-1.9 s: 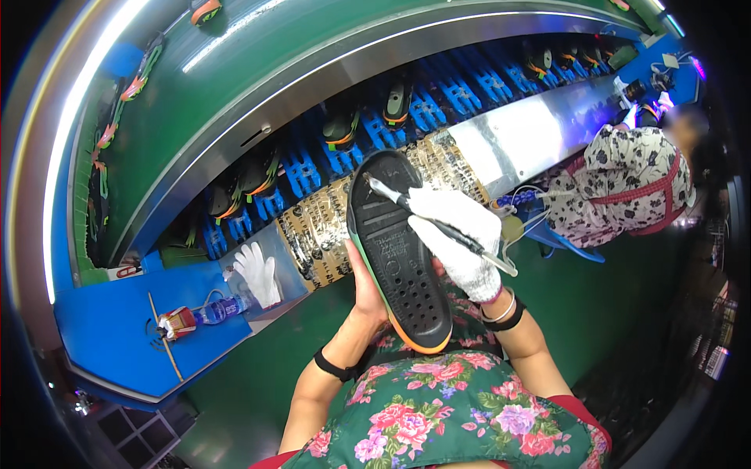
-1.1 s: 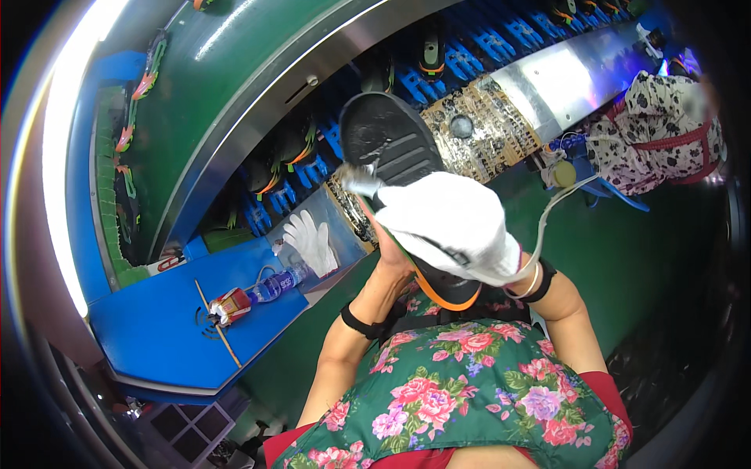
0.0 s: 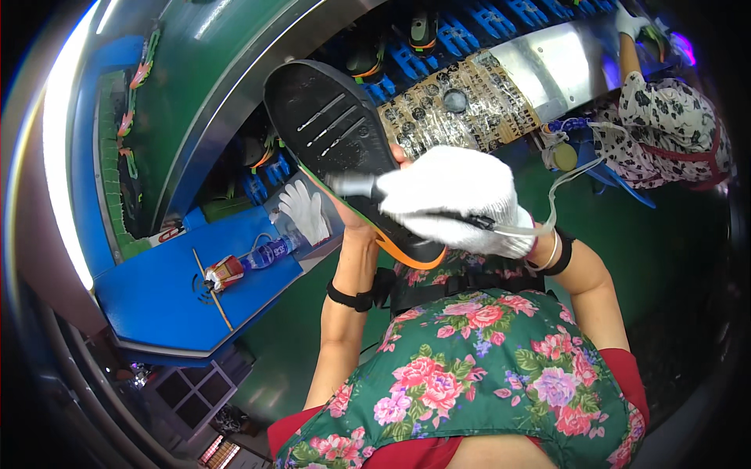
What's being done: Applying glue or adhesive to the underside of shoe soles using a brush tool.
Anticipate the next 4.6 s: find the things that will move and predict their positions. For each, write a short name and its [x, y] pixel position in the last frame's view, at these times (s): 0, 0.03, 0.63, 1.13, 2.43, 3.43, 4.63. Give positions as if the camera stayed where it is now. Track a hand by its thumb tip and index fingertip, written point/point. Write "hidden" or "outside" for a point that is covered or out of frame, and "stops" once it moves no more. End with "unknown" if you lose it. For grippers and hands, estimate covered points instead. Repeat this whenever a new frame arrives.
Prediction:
black shoe sole with orange and green trim: [346, 158] [346, 158] [317, 143] [301, 130] [295, 118] [294, 109] [345, 111]
glue brush with feed tube: [399, 195] [401, 182] [405, 209] [404, 209] [410, 188] [415, 181] [430, 195]
left hand: [295, 177]/[393, 151] [292, 179]/[389, 149] [282, 175]/[347, 129] [250, 172]/[340, 114] [271, 131]/[333, 99] [255, 146]/[334, 87] [260, 123]/[367, 85]
right hand: [404, 228]/[387, 216] [408, 219]/[390, 204] [408, 230]/[397, 209] [412, 226]/[401, 213] [418, 200]/[408, 183] [429, 203]/[422, 184] [436, 223]/[424, 211]

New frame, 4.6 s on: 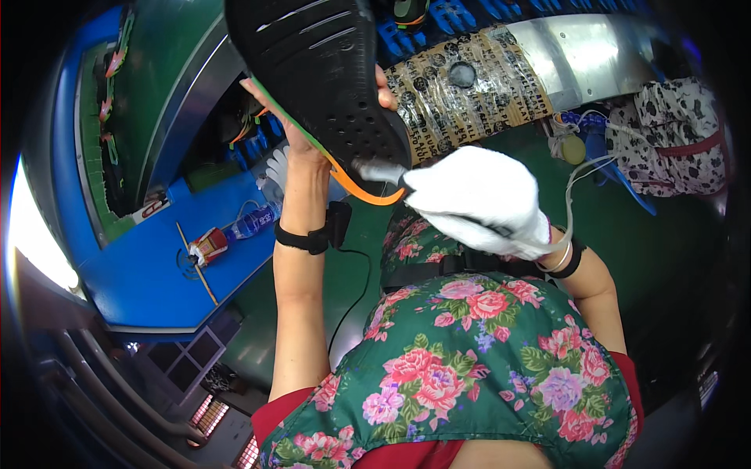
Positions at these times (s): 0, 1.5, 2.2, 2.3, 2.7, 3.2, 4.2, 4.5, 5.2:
black shoe sole with orange and green trim: [329, 82] [388, 116] [380, 131] [390, 127] [388, 110] [348, 100] [307, 72] [307, 76] [347, 86]
glue brush with feed tube: [422, 188] [454, 138] [408, 97] [403, 70] [388, 105] [420, 128] [425, 168] [439, 163] [423, 178]
left hand: [230, 98]/[356, 52] [363, 126]/[395, 103] [342, 149]/[412, 104] [354, 146]/[419, 106] [350, 130]/[415, 98] [317, 121]/[374, 74] [271, 103]/[350, 24] [263, 114]/[335, 28] [266, 103]/[397, 54]
right hand: [427, 219]/[413, 208] [457, 144]/[444, 137] [438, 147]/[408, 125] [432, 141]/[400, 118] [415, 142]/[389, 117] [430, 152]/[420, 129] [430, 195]/[412, 188] [436, 192]/[428, 178] [437, 214]/[416, 208]

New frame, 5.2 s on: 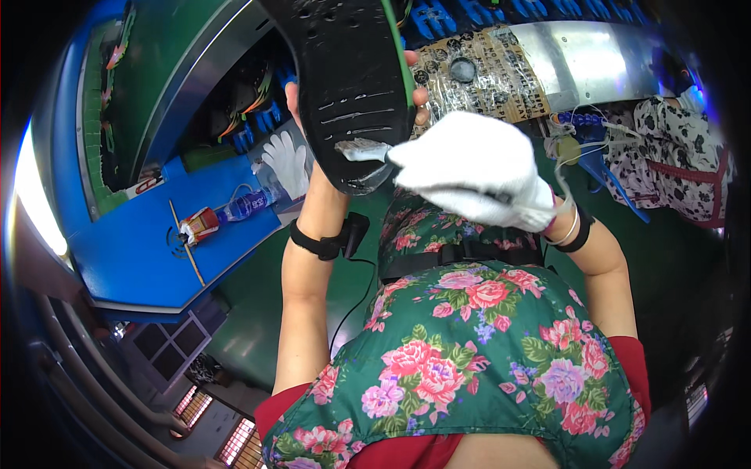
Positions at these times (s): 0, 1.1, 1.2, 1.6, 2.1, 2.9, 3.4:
black shoe sole with orange and green trim: [350, 76] [374, 92] [349, 97] [162, 93] [151, 83] [137, 69] [137, 69]
glue brush with feed tube: [413, 164] [428, 71] [421, 132] [481, 104] [480, 100] [477, 102] [495, 106]
black shoe sole with orange and green trim: hidden hidden hidden hidden hidden [136, 294] [131, 168]
left hand: [275, 87]/[399, 52] [332, 106]/[395, 88] [301, 120]/[367, 87] [139, 116]/[172, 56] [65, 261]/[53, 260] [224, 346]/[214, 340] [143, 176]/[142, 181]
right hand: [424, 199]/[404, 190] [437, 99]/[421, 79] [443, 134]/[433, 113] [486, 112]/[482, 95] [486, 98]/[480, 86] [483, 99]/[475, 89] [505, 102]/[500, 93]

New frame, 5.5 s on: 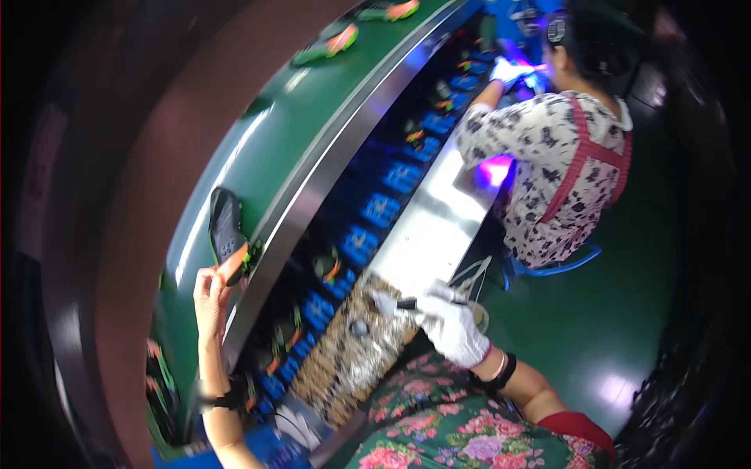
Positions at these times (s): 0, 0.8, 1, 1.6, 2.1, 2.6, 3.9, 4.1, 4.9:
glue brush with feed tube: [417, 305] [322, 365] [313, 377] [294, 378] [290, 399] [299, 398] [315, 402] [323, 413] [332, 412]
black shoe sole with orange and green trim: [229, 234] [326, 367] [319, 379] [334, 375] [318, 382] [311, 387] [282, 385] [278, 382] [275, 386]
left hand: [216, 273]/[218, 277] [330, 382]/[340, 353] [284, 389]/[313, 359] [296, 394]/[329, 356] [301, 395]/[334, 362] [295, 395]/[330, 369] [271, 397]/[307, 375] [267, 396]/[301, 372] [254, 404]/[291, 371]
right hand: [423, 312]/[418, 305] [334, 367]/[319, 361] [317, 379]/[307, 373] [315, 392]/[288, 386] [305, 406]/[286, 399] [314, 417]/[294, 413] [330, 419]/[310, 416] [332, 420]/[314, 413] [346, 422]/[330, 418]

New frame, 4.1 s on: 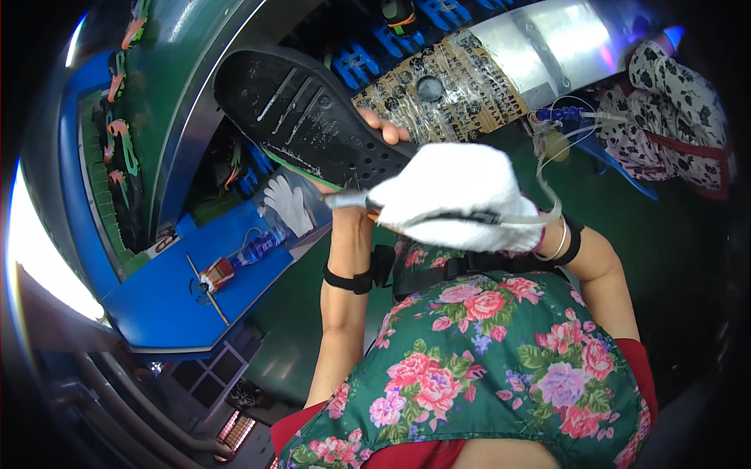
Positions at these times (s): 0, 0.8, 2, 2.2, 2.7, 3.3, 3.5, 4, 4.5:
glue brush with feed tube: [399, 205] [413, 207] [440, 201] [442, 205] [436, 212] [449, 206] [444, 217] [449, 193] [448, 241]
black shoe sole with orange and green trim: [315, 131] [305, 139] [296, 118] [298, 115] [315, 116] [306, 121] [305, 118] [340, 110] [376, 130]
left hand: [285, 157]/[366, 119] [257, 171]/[346, 115] [277, 135]/[350, 103] [270, 133]/[349, 98] [260, 156]/[357, 96] [297, 131]/[356, 103] [300, 127]/[355, 102] [289, 128]/[376, 92] [289, 109]/[411, 91]
right hand: [406, 221]/[386, 203] [428, 232]/[410, 220] [447, 223]/[441, 207] [449, 231]/[440, 219] [444, 240]/[439, 229] [457, 226]/[453, 220] [462, 225]/[461, 215] [456, 218]/[449, 207] [452, 256]/[439, 254]

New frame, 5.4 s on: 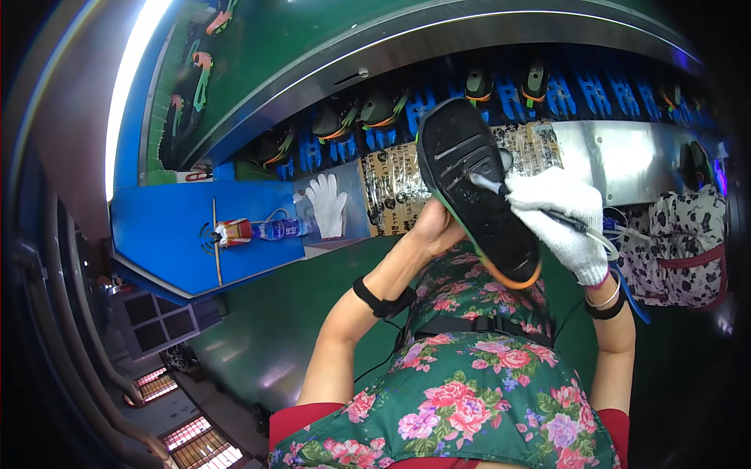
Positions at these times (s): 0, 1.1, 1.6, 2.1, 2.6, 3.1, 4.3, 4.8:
glue brush with feed tube: [519, 196] [536, 148] [507, 190] [527, 183] [497, 225] [513, 228] [493, 267] [527, 232]
black shoe sole with orange and green trim: [479, 193] [489, 183] [476, 173] [457, 154] [463, 134] [448, 137] [483, 172] [484, 173]
left hand: [458, 178]/[488, 180] [441, 190]/[503, 182] [450, 184]/[502, 186] [429, 164]/[487, 149] [424, 142]/[509, 132] [417, 135]/[487, 114] [418, 151]/[483, 154] [436, 167]/[488, 172]
right hand: [524, 213]/[520, 197] [529, 201]/[520, 171] [512, 224]/[502, 194] [518, 225]/[515, 202] [498, 242]/[494, 224] [503, 262]/[506, 241] [496, 293]/[486, 286] [523, 242]/[522, 234]

